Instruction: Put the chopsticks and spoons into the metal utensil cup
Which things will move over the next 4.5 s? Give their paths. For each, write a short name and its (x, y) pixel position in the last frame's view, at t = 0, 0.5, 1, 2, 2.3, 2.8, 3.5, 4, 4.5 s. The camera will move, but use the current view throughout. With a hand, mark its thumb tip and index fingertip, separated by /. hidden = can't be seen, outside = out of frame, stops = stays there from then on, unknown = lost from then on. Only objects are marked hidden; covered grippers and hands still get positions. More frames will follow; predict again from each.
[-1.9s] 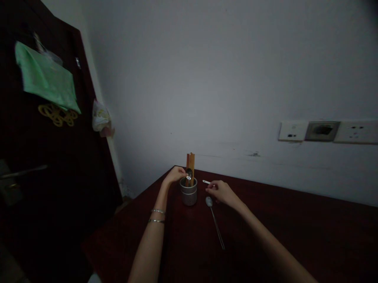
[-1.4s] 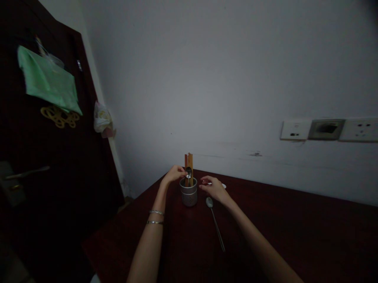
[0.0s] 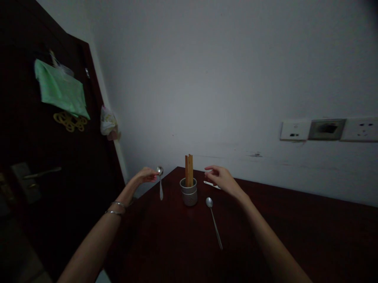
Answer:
short metal spoon: (161, 182) (158, 206) stops
long reddish-brown chopstick: hidden hidden hidden (185, 168) (183, 168) (177, 140) (179, 166) (125, 232) hidden
long reddish-brown chopstick: hidden hidden hidden (186, 168) (183, 168) (177, 142) (207, 195) (193, 250) (197, 255)
left hand: (160, 172)/(158, 174) (161, 198)/(157, 198) (163, 193)/(159, 191) (189, 173)/(190, 175) (185, 167)/(187, 169) (177, 136)/(178, 137) (183, 158)/(184, 160) (142, 216)/(136, 217) unknown
right hand: (206, 174)/(204, 170) (206, 180)/(205, 178) (207, 182)/(206, 181) (209, 182)/(207, 183) (210, 181)/(209, 183) (208, 166)/(205, 164) (204, 198)/(206, 203) (207, 268)/(204, 262) (212, 236)/(212, 237)

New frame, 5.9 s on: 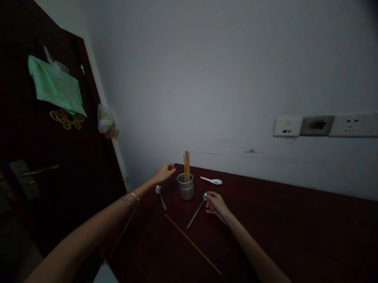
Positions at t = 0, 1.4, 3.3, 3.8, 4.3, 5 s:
light bamboo chopstick: hidden (181, 142) (241, 194) stops
light bamboo chopstick: hidden (179, 141) hidden hidden (179, 178) (179, 178)
left hand: (176, 170)/(174, 171) (182, 138)/(182, 138) unknown
right hand: (206, 195)/(206, 192) (210, 175)/(208, 170) (245, 200)/(245, 198) (245, 200)/(245, 198) (244, 198)/(246, 198) (239, 186)/(241, 188)

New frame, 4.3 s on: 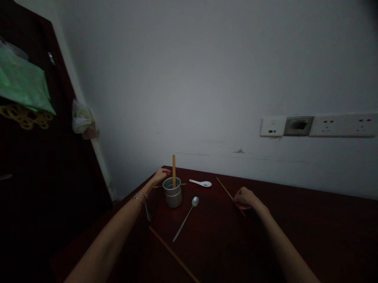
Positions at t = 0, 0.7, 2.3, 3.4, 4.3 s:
light bamboo chopstick: (174, 175) (174, 175) (166, 173) (173, 173) (164, 181)
light bamboo chopstick: (175, 175) (175, 175) (209, 173) (189, 181) (189, 185)
left hand: (167, 173)/(172, 171) (175, 174)/(178, 173) (168, 175)/(168, 176) (175, 175)/(175, 177) unknown
right hand: (234, 201)/(236, 201) (228, 189)/(231, 191) (214, 174)/(213, 173) (190, 186)/(188, 186) (216, 184)/(215, 186)

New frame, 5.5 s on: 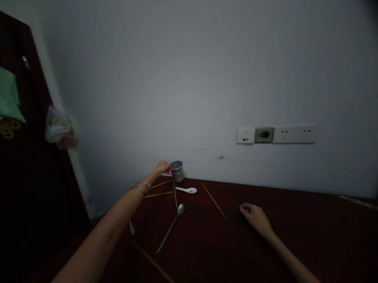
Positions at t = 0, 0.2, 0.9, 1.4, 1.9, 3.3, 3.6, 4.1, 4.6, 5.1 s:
metal utensil cup: (178, 171) (180, 173) (184, 176) stops
left hand: (172, 167)/(172, 169) (178, 169)/(179, 170) (182, 170)/(182, 173) (169, 172)/(168, 170) (201, 210)/(204, 203) (231, 227)/(223, 219) (230, 227)/(222, 218) (229, 228)/(222, 216) (219, 207)/(216, 207) (219, 207)/(214, 203)
right hand: (242, 208)/(239, 210) (243, 206)/(240, 210) (243, 207)/(240, 210) (243, 207)/(241, 210) (244, 209)/(241, 211) (298, 256)/(290, 242) stops

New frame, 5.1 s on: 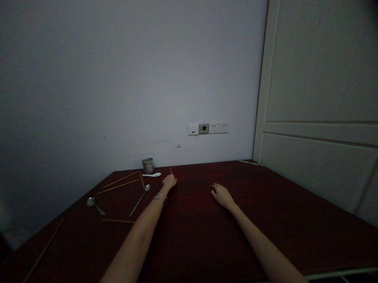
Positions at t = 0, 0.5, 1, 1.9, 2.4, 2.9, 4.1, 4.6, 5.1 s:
long reddish-brown chopstick: (44, 251) (44, 251) (44, 251) (44, 251) (44, 251) (44, 251) hidden (75, 212) (152, 177)
long reddish-brown chopstick: (129, 222) (129, 222) (129, 222) (129, 222) (129, 222) (129, 222) (124, 226) (133, 212) (186, 184)
light bamboo chopstick: (171, 176) (161, 193) stops
left hand: (176, 181)/(173, 180) (160, 199)/(158, 200) (165, 189)/(163, 192) (188, 191)/(187, 187) (187, 191)/(187, 187) (178, 181)/(178, 183) unknown

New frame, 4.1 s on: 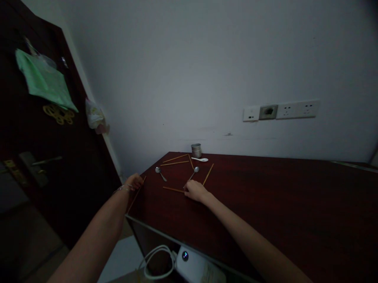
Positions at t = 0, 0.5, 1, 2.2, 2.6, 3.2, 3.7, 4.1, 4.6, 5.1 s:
long reddish-brown chopstick: hidden (152, 172) (205, 157) (242, 184) (241, 185) (240, 187) (237, 191) (227, 193) stops
long reddish-brown chopstick: (182, 191) (189, 183) (243, 171) (247, 185) (245, 186) (243, 188) (240, 191) (229, 194) stops
right hand: (187, 192)/(186, 193) (193, 184)/(191, 184) (238, 169)/(237, 167) (242, 181)/(243, 180) (240, 183)/(242, 181) (239, 184)/(241, 182) (235, 186)/(238, 185) (239, 187)/(241, 185) (239, 191)/(239, 188) (235, 192)/(234, 188)

